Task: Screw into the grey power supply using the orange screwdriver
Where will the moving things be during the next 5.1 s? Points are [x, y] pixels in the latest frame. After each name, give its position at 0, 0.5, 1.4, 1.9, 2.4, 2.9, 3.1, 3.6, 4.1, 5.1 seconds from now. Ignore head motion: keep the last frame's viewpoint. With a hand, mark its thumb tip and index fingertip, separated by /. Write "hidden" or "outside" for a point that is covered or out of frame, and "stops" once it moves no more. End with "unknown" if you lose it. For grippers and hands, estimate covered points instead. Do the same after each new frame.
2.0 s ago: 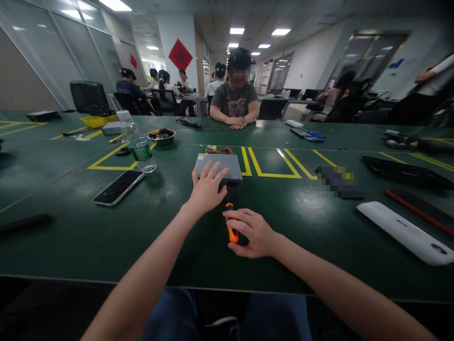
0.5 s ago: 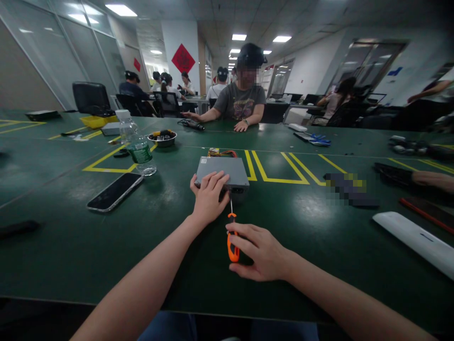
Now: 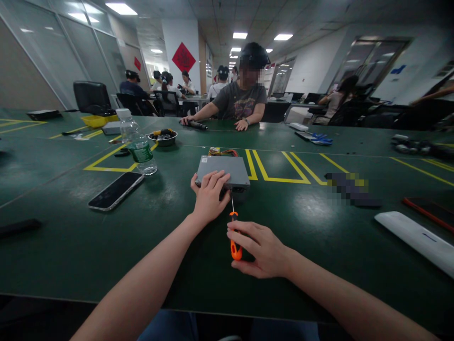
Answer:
right hand: [233, 265]/[228, 238] [232, 267]/[226, 240] [233, 263]/[225, 242] [230, 266]/[226, 243] [231, 267]/[228, 240] [231, 266]/[229, 240] [231, 262]/[227, 240] [237, 259]/[228, 242] [234, 256]/[227, 242] [228, 265]/[221, 243]

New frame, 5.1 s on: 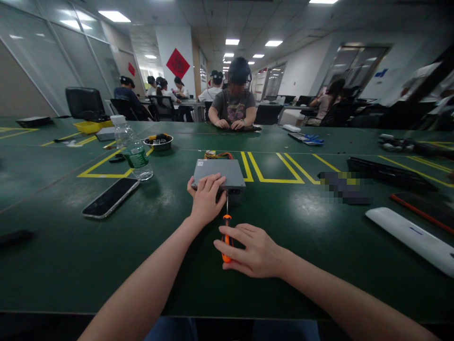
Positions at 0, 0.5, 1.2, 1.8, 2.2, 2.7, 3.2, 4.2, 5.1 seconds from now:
orange and black screwdriver: [227, 236] [237, 240] [249, 233] stops
right hand: [225, 267]/[218, 246] [235, 269]/[232, 249] [246, 256]/[243, 242] [246, 258]/[245, 243] [246, 260]/[238, 241] [243, 262]/[238, 238] [245, 260]/[240, 236] [248, 259]/[241, 236] [244, 266]/[239, 234]

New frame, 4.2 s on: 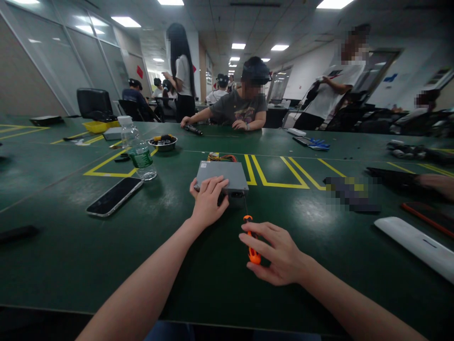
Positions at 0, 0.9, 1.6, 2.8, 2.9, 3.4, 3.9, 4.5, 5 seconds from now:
orange and black screwdriver: [250, 237] [248, 239] [246, 238] [240, 240] [240, 240] [236, 240] [229, 241] [232, 240] [237, 240]
right hand: [250, 266]/[243, 240] [245, 272]/[241, 239] [241, 269]/[242, 244] [241, 269]/[235, 245] [241, 268]/[235, 244] [235, 276]/[229, 247] [225, 276]/[223, 247] [229, 272]/[226, 250] [233, 269]/[230, 249]

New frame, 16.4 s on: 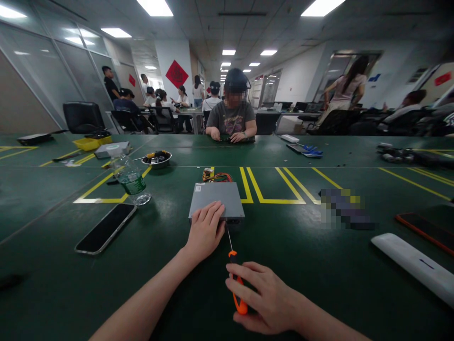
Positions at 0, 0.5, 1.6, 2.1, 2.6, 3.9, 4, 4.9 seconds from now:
orange and black screwdriver: [236, 275] [238, 273] [243, 273] [262, 275] [256, 271] [251, 275] stops
right hand: [237, 321]/[229, 285] [242, 321]/[232, 283] [247, 319]/[237, 284] [268, 311]/[256, 287] [264, 312]/[249, 280] [257, 321]/[244, 285] [254, 325]/[247, 287] [251, 319]/[240, 292]

